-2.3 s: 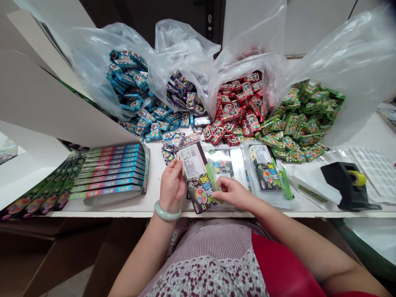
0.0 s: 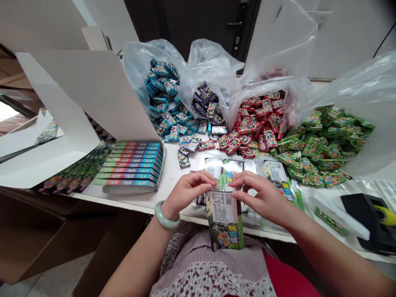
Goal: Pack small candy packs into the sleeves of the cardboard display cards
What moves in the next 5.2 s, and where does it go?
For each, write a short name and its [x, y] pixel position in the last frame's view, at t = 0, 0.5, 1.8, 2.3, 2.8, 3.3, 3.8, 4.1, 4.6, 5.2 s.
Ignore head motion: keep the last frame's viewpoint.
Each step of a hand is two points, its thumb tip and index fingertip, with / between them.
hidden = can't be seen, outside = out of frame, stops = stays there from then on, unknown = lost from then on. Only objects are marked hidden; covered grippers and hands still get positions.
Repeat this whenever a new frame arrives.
black and green printed candy box: [225, 219] [230, 217] hidden hidden [241, 209] [238, 214] [235, 212] [239, 213] [207, 181] [213, 185]
white sticker sheet: [337, 215] [337, 215] [343, 198] [351, 199] [336, 207] stops
right hand: [232, 192]/[232, 192] [239, 191]/[238, 192] [350, 182]/[349, 185] [376, 179]/[370, 179] [295, 173]/[293, 174] [238, 179]/[241, 182] [233, 176]/[237, 180] [230, 181]/[234, 183] [316, 143]/[323, 138] [301, 145]/[298, 148]

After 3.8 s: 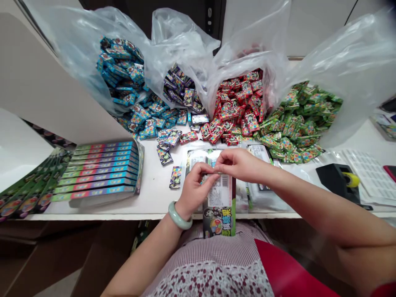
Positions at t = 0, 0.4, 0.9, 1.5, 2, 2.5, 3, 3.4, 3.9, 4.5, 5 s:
black and green printed candy box: [220, 206] [224, 206] [190, 177] [199, 179] [205, 181] [205, 171] [205, 176] [202, 174] [205, 177] [202, 175] [195, 171]
green candy pack: hidden hidden hidden [282, 130] [253, 155] [243, 159] [234, 171] [236, 160] [229, 173] [221, 171] hidden
left hand: [217, 176]/[213, 174] [219, 174]/[217, 169] [172, 159]/[171, 152] [185, 175]/[175, 167] [200, 193]/[209, 167] [203, 187]/[202, 159] [203, 192]/[203, 161] [202, 190]/[199, 160] [203, 193]/[201, 162] [201, 191]/[197, 163] [195, 185]/[188, 158]
right hand: [215, 168]/[219, 172] [213, 174]/[217, 175] [294, 122]/[299, 117] [280, 127]/[278, 130] [256, 163]/[251, 148] [245, 173]/[242, 149] [237, 186]/[227, 162] [237, 176]/[233, 151] [231, 189]/[225, 164] [221, 192]/[216, 160] [227, 124]/[232, 121]

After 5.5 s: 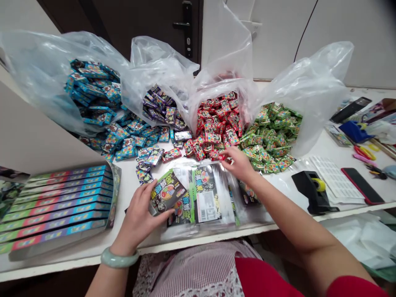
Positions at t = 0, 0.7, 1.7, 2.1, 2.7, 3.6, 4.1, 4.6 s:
black and green printed candy box: [166, 192] [177, 199] [156, 210] [138, 212] [150, 206] [163, 202] [154, 204] [148, 208]
red candy pack: [223, 157] [207, 178] hidden hidden hidden hidden hidden hidden
purple candy pack: hidden [156, 159] [150, 160] [156, 158] [184, 180] [174, 187] hidden hidden
left hand: [172, 207]/[159, 180] [177, 216]/[170, 185] [159, 231]/[143, 197] [146, 229]/[126, 200] [156, 221]/[143, 193] [168, 220]/[155, 189] [160, 221]/[143, 191] [154, 223]/[135, 194]
right hand: [219, 162]/[217, 158] [212, 189]/[201, 168] [159, 161]/[162, 152] [158, 155]/[159, 150] [189, 188]/[180, 168] [177, 200]/[169, 175] [153, 150]/[154, 151] [150, 149]/[152, 144]

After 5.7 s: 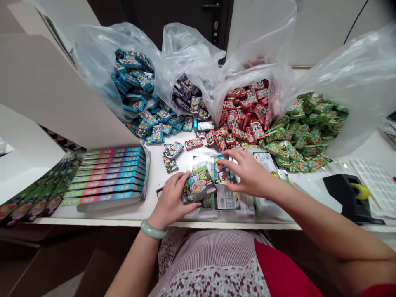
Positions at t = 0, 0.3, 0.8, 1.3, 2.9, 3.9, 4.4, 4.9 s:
black and green printed candy box: [197, 185] [200, 189] [204, 193] [207, 186] [227, 211] hidden hidden [236, 205]
blue candy pack: [222, 169] [224, 182] [226, 191] hidden hidden hidden hidden hidden
white sticker sheet: [312, 190] [312, 190] [312, 190] [312, 190] [312, 190] [326, 183] [327, 187] [351, 187]
left hand: [198, 202]/[190, 173] [199, 206]/[194, 175] [200, 208]/[196, 176] [210, 198]/[201, 177] [217, 195]/[221, 192] unknown
right hand: [228, 181]/[220, 163] [230, 193]/[216, 175] [230, 199]/[216, 181] [223, 183]/[217, 171] [233, 192]/[234, 191] [320, 187]/[319, 183] [337, 189]/[334, 190] [382, 170]/[381, 171]

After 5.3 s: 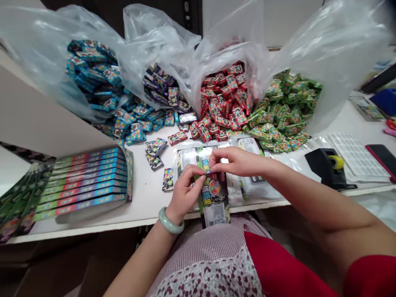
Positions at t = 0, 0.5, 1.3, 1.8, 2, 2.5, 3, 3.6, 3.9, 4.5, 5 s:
black and green printed candy box: [215, 198] [213, 197] [195, 193] [89, 158] [59, 147] [46, 175] [55, 173] [84, 154] stops
black and green printed candy box: hidden hidden hidden [182, 191] [182, 191] [182, 191] [182, 191] [182, 191] [182, 191] [187, 176] [171, 160]
left hand: [205, 178]/[206, 177] [207, 176]/[202, 174] [150, 236]/[143, 226] [42, 212]/[51, 199] [57, 195]/[61, 187] [60, 203]/[65, 197] [62, 204]/[67, 195] [62, 194]/[65, 191] [54, 191]/[41, 184] [179, 177]/[169, 166] [164, 171]/[164, 158]
right hand: [211, 171]/[212, 172] [205, 171]/[207, 170] [188, 165]/[188, 188] [88, 164]/[76, 154] [66, 154]/[49, 147] [53, 178]/[31, 171] [54, 174]/[39, 167] [79, 206]/[74, 192] [157, 174]/[153, 165] [181, 153]/[183, 151] [182, 151]/[176, 154]

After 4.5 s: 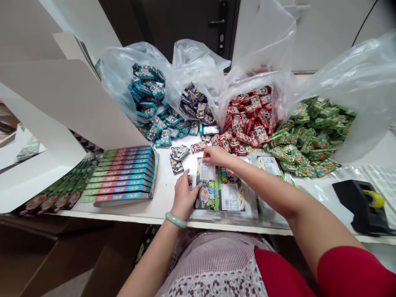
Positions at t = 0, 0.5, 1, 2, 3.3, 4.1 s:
black and green printed candy box: [207, 183] [201, 166] [190, 171] [215, 199] [224, 209] [219, 214]
left hand: [199, 183]/[192, 171] [191, 174]/[193, 163] [181, 170]/[178, 164] [201, 180]/[200, 172] [211, 182]/[210, 174] [211, 185]/[213, 188]
right hand: [204, 160]/[205, 158] [210, 159]/[205, 161] [200, 175]/[199, 159] [223, 204]/[231, 204] [233, 180]/[231, 173] [225, 186]/[227, 188]

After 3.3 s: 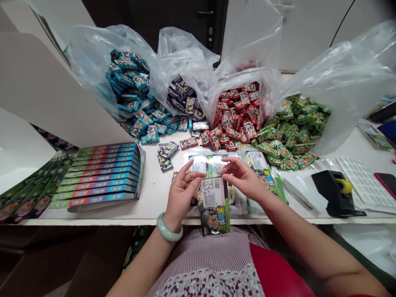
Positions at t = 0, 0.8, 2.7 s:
left hand: [200, 178]/[200, 170] [201, 182]/[202, 185] unknown
right hand: [223, 176]/[221, 169] [215, 182]/[217, 184] [386, 166]/[385, 168]

